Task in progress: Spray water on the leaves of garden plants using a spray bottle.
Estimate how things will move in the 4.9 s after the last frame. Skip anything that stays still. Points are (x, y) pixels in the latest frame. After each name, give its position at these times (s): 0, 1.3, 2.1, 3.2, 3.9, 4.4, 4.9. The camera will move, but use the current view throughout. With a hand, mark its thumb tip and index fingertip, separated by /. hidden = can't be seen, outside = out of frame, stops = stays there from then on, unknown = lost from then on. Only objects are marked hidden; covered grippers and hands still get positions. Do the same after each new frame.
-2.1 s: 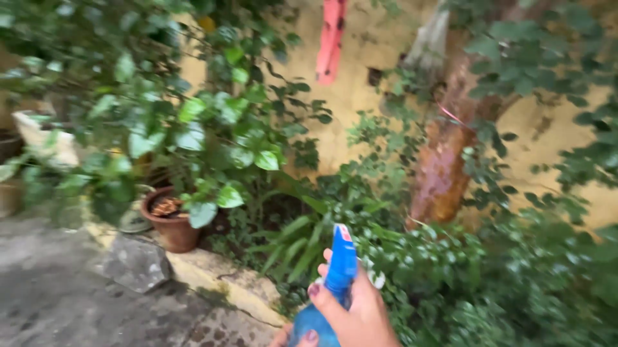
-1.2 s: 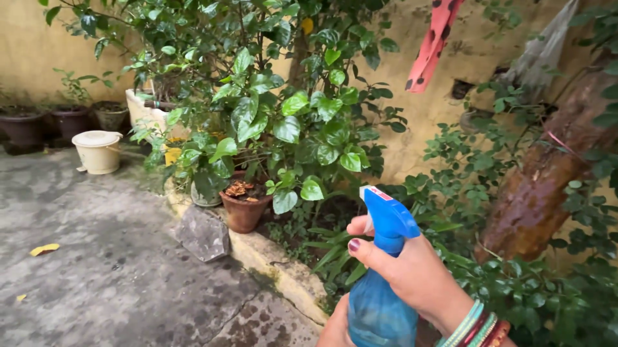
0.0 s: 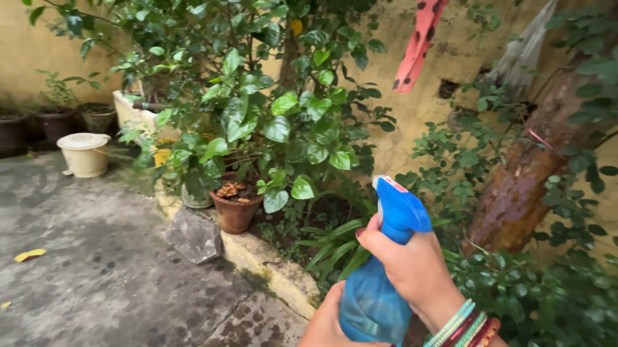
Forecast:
blue spray bottle: (383, 272) (403, 299) outside outside (555, 327) (507, 317) (503, 318)
left hand: (386, 345)/(364, 281) outside/(374, 303) (287, 298)/(284, 274) outside outside/(586, 261) (580, 271)/(527, 277) (579, 280)/(542, 281)
right hand: (364, 232)/(371, 213) (398, 259)/(404, 247) outside outside outside/(540, 337) outside/(493, 328) outside/(483, 333)

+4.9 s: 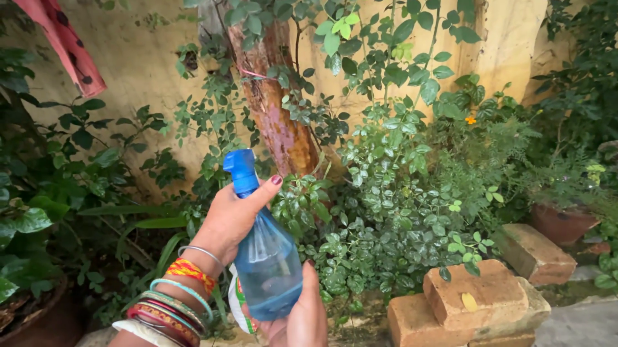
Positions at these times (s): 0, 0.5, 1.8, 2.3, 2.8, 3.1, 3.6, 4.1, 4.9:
blue spray bottle: (262, 243) (263, 244) (185, 261) (184, 268) (178, 276) (180, 277) (199, 252) (220, 242) (241, 225)
left hand: (275, 182)/(267, 197) (281, 188)/(269, 196) (170, 183)/(173, 206) (168, 190)/(172, 211) (159, 198)/(163, 216) (165, 201)/(160, 219) (186, 177)/(185, 190) (228, 169)/(220, 185) (253, 161)/(250, 168)
right hand: (311, 266)/(269, 259) (313, 262)/(271, 258) (219, 314)/(237, 271) (212, 322)/(232, 278) (210, 325)/(227, 280) (215, 332)/(235, 281) (230, 312)/(246, 262) (241, 303)/(252, 263) (254, 294)/(266, 250)

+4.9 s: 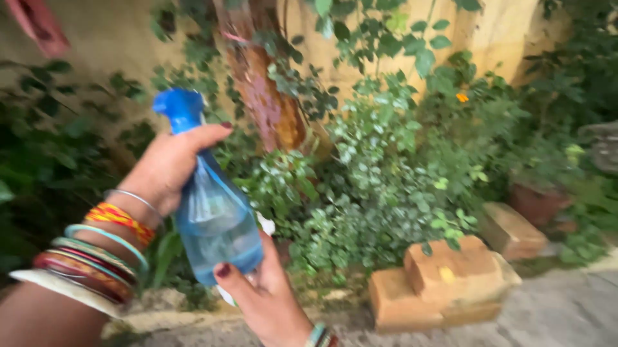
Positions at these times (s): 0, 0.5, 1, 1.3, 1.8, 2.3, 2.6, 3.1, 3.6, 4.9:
blue spray bottle: (208, 198) (227, 212) (271, 211) (259, 227) (277, 248) (376, 229) (429, 245) (466, 273) (472, 285) (470, 312)
left hand: (221, 130)/(218, 138) (252, 163)/(239, 161) (282, 250)/(263, 203) (272, 265)/(245, 218) (285, 297)/(239, 245) (197, 275)/(191, 259) (224, 281)/(219, 267) (265, 294)/(260, 278) (283, 274)/(272, 259) outside/(377, 280)
right hand: (221, 268)/(236, 224) (217, 283)/(234, 232) (263, 271)/(282, 219) (272, 241)/(280, 193) (259, 208)/(269, 204) (362, 190)/(363, 182) (421, 205)/(434, 179) (455, 229)/(468, 208) (466, 247)/(475, 235) (460, 270)/(469, 266)

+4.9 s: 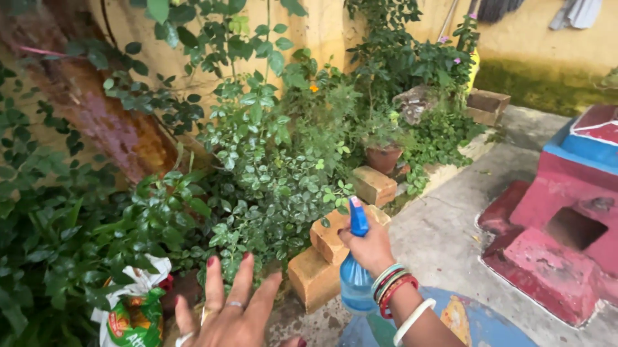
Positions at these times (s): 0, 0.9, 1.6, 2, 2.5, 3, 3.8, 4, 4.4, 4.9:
blue spray bottle: (358, 262) (357, 269) (351, 264) (347, 265) (333, 271) (324, 275) (313, 285) (315, 277) (321, 244) (309, 209)
left hand: (298, 343)/(273, 274) (283, 322)/(277, 284) outside/(269, 290) outside/(259, 291) outside/(238, 289) outside/(223, 287) (237, 344)/(208, 281) (235, 337)/(202, 277) (235, 327)/(205, 274) (231, 320)/(202, 274)
right hand: (342, 231)/(348, 224) (339, 241)/(343, 236) (332, 238)/(336, 232) (329, 242)/(332, 235) (313, 252)/(313, 243) (301, 261)/(302, 252) (290, 276)/(288, 267) (291, 262)/(291, 250) (308, 222)/(313, 217) (296, 180)/(305, 173)

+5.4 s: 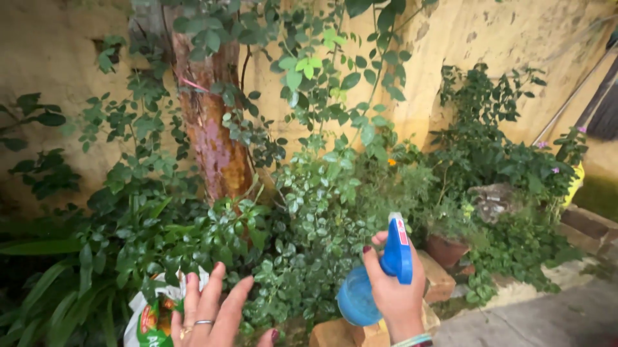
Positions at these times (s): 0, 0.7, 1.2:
blue spray bottle: (375, 277) (356, 267) (354, 273)
left hand: (273, 332)/(248, 277) (281, 311)/(256, 262) (288, 316)/(274, 270)
right hand: (367, 249)/(379, 239) (352, 244)/(362, 238) (345, 248)/(351, 238)

